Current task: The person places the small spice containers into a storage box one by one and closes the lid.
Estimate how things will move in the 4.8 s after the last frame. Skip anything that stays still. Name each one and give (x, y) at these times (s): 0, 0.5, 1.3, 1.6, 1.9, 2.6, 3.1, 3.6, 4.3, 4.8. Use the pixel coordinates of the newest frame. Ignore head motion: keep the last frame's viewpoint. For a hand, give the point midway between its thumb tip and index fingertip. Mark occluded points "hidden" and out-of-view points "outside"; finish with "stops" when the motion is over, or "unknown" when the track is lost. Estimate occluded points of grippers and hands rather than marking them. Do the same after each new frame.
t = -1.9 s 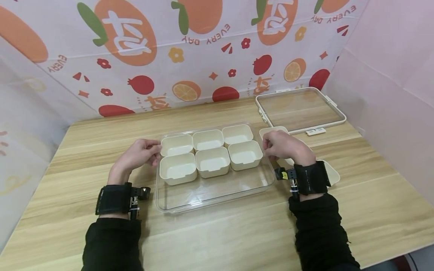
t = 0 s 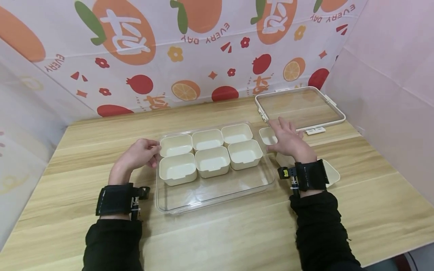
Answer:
small cream spice container: (270, 138) (270, 138) (270, 137) (270, 136) (273, 131) (273, 122) (266, 120) (253, 124) (225, 145) (210, 160)
right hand: (257, 135) (255, 135) (259, 135) (259, 134) (263, 129) (266, 120) (258, 119) (245, 124) (213, 145) (199, 159)

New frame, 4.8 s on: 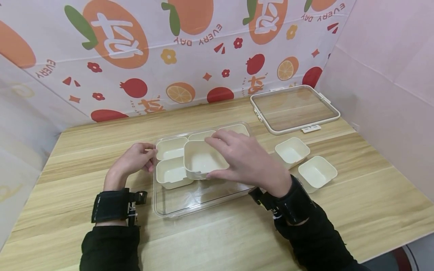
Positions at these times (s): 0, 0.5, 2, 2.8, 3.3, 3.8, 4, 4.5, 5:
small cream spice container: (204, 159) (194, 169) (173, 195) (172, 197) (174, 198) stops
right hand: (194, 160) (183, 170) (164, 197) (163, 200) (165, 202) (164, 201) (164, 201) (164, 184) (206, 145)

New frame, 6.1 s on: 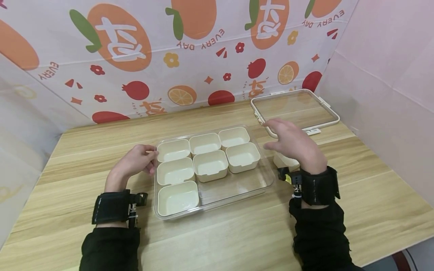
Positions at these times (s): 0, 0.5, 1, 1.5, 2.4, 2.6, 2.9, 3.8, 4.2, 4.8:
small cream spice container: (287, 161) (287, 161) (287, 161) (289, 159) (288, 157) (288, 153) (284, 145) (261, 146) (255, 150) (240, 162)
right hand: (254, 135) (264, 138) (268, 145) (271, 148) (271, 149) (271, 144) (267, 137) (247, 137) (242, 140) (226, 153)

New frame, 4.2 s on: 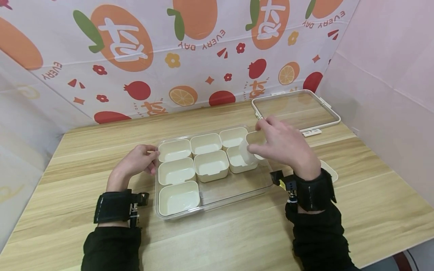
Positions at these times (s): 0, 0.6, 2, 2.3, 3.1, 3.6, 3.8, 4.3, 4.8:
small cream spice container: (255, 148) (240, 160) (217, 185) (215, 186) (213, 190) (213, 190) (213, 190) (218, 188) (218, 188)
right hand: (242, 139) (227, 152) (200, 175) (199, 176) (197, 187) (198, 188) (198, 185) (227, 159) (261, 149)

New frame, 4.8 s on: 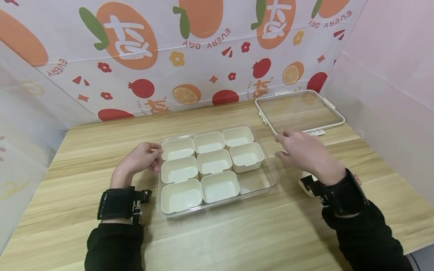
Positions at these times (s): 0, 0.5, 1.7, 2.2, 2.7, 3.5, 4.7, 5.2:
small cream spice container: (308, 184) (308, 184) (308, 184) (318, 179) (318, 180) (316, 177) (290, 154) (274, 157)
right hand: (265, 149) (277, 149) (311, 162) (311, 164) (311, 166) (310, 163) (292, 143) (275, 145)

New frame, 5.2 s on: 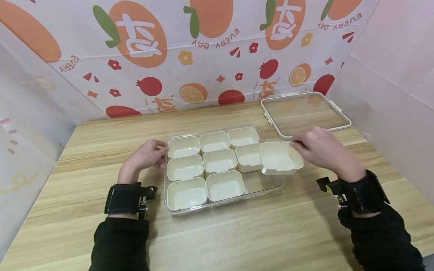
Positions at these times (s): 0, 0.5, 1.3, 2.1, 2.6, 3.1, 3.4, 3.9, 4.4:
small cream spice container: (281, 158) (272, 162) (263, 172) (260, 178) stops
right hand: (282, 146) (271, 149) (262, 159) (262, 165) (266, 165) (269, 166) (267, 165) (261, 145) (258, 148)

